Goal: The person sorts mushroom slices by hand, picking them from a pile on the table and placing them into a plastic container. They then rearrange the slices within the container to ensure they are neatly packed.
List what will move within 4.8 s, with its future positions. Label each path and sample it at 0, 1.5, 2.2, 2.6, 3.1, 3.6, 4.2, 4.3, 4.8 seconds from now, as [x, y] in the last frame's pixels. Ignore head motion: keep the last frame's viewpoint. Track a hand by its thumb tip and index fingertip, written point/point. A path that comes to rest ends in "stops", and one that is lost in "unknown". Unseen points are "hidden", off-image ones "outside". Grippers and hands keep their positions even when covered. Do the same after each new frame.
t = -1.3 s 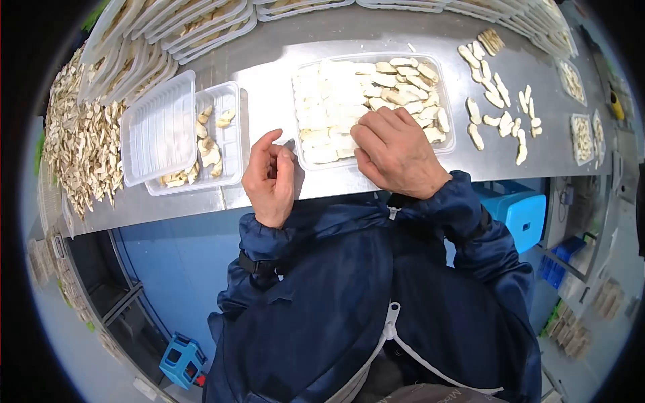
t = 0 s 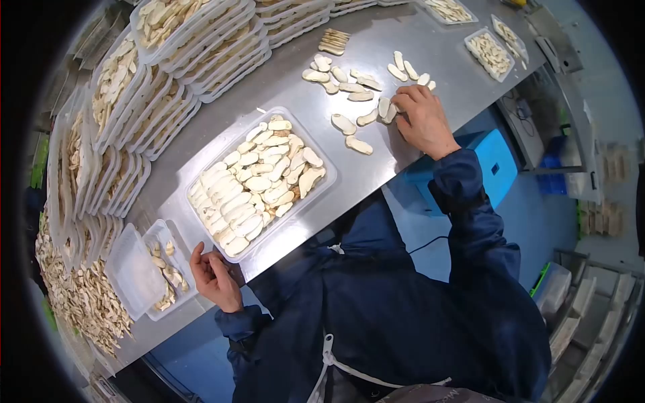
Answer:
broad pale mushroom slice: [385, 107] [337, 144] [252, 233] [257, 230] stops
curved cream mushroom slice: [370, 149] [370, 149] [370, 149] [400, 132] [422, 120] [433, 106] [407, 92] stops
left hand: [212, 255]/[201, 243] [213, 255]/[202, 243] [214, 255]/[203, 243] [213, 256]/[202, 243] [200, 255]/[190, 243] [200, 253]/[193, 240] [198, 259]/[186, 247] [199, 262]/[187, 251] [206, 261]/[194, 249]
right hand: [404, 116]/[397, 102] [353, 152]/[350, 141] [267, 233]/[252, 225] [370, 133]/[369, 124] [422, 126]/[437, 125] [438, 108]/[439, 106] [418, 73]/[415, 75] stops

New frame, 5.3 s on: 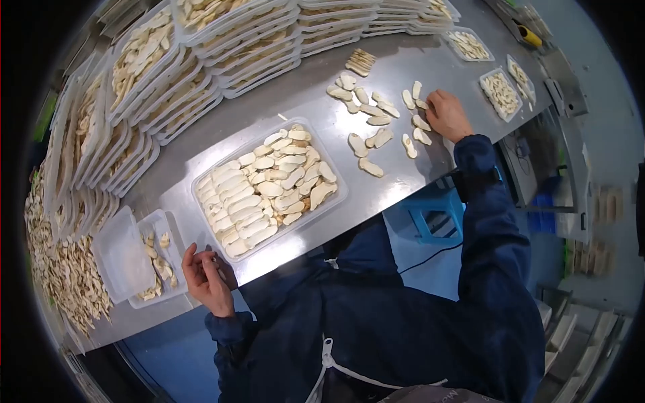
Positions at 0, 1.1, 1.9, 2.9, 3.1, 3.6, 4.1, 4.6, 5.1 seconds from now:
smooth oblong mushroom slice: [421, 104] [241, 157] stops
long cream mushroom slice: [339, 93] [339, 93] [339, 93] [344, 90] [373, 100] [394, 159] [397, 162] [399, 174] [397, 162]
right hand: [430, 109]/[432, 106] [248, 156]/[246, 149] [351, 72]/[350, 66] [354, 84]/[354, 81] [384, 104]/[380, 98] [419, 158]/[415, 148] [408, 165]/[404, 158] [412, 183]/[412, 170] [406, 170]/[410, 158]

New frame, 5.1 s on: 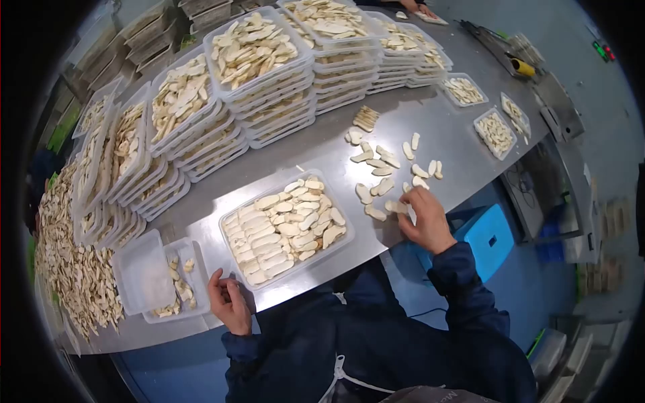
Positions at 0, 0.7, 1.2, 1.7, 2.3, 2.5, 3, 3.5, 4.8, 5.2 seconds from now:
long cream mushroom slice: [396, 207] [270, 207] stops
narrow-waisted mushroom slice: [362, 157] [362, 157] [362, 157] [362, 157] [361, 157] [355, 159] [349, 162] [327, 170] [274, 211] [273, 212]
right hand: [403, 213]/[407, 203] [282, 211]/[280, 202] [280, 207]/[277, 199] [279, 209]/[277, 201] [374, 159]/[369, 154] [365, 164]/[359, 160] [363, 164]/[362, 158] [340, 172]/[340, 167] [285, 206]/[282, 199] [401, 152]/[401, 149]

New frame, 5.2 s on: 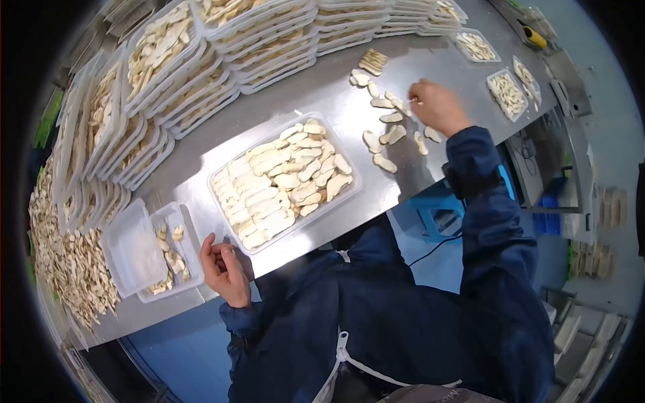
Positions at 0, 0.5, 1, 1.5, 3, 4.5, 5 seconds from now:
tapered beige mushroom slice: [382, 103] [379, 102] [366, 112] [338, 123] [269, 173] stops
right hand: [414, 99]/[414, 96] [392, 104]/[391, 98] [376, 112]/[376, 105] [352, 128]/[353, 120] [284, 172]/[279, 164] [407, 136]/[399, 128] [416, 139]/[418, 134]

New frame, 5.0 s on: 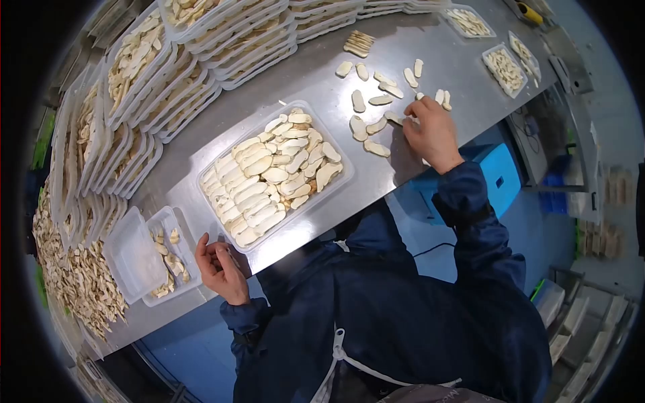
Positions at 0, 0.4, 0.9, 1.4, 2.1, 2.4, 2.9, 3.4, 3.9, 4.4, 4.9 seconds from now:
slender cream mushroom slice: [391, 90] [391, 90] [390, 88] [274, 171] [263, 171] stops
right hand: [408, 120]/[411, 115] [409, 119]/[412, 110] [399, 94]/[405, 90] [291, 172]/[287, 165] [274, 173]/[269, 167] [273, 173]/[269, 166] [436, 72]/[440, 70] [420, 69]/[427, 67] [425, 71]/[430, 68] [429, 68]/[431, 65] [427, 63]/[427, 61]

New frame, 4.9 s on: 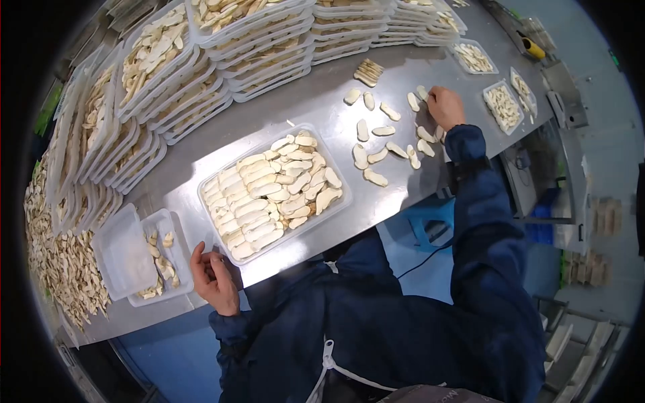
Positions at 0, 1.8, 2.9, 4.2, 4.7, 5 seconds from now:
rounded white mushroom slice: [425, 148] [425, 148] [424, 146] [400, 140] [275, 204] [270, 205]
small white mushroom slice: [422, 93] hidden [268, 193] stops

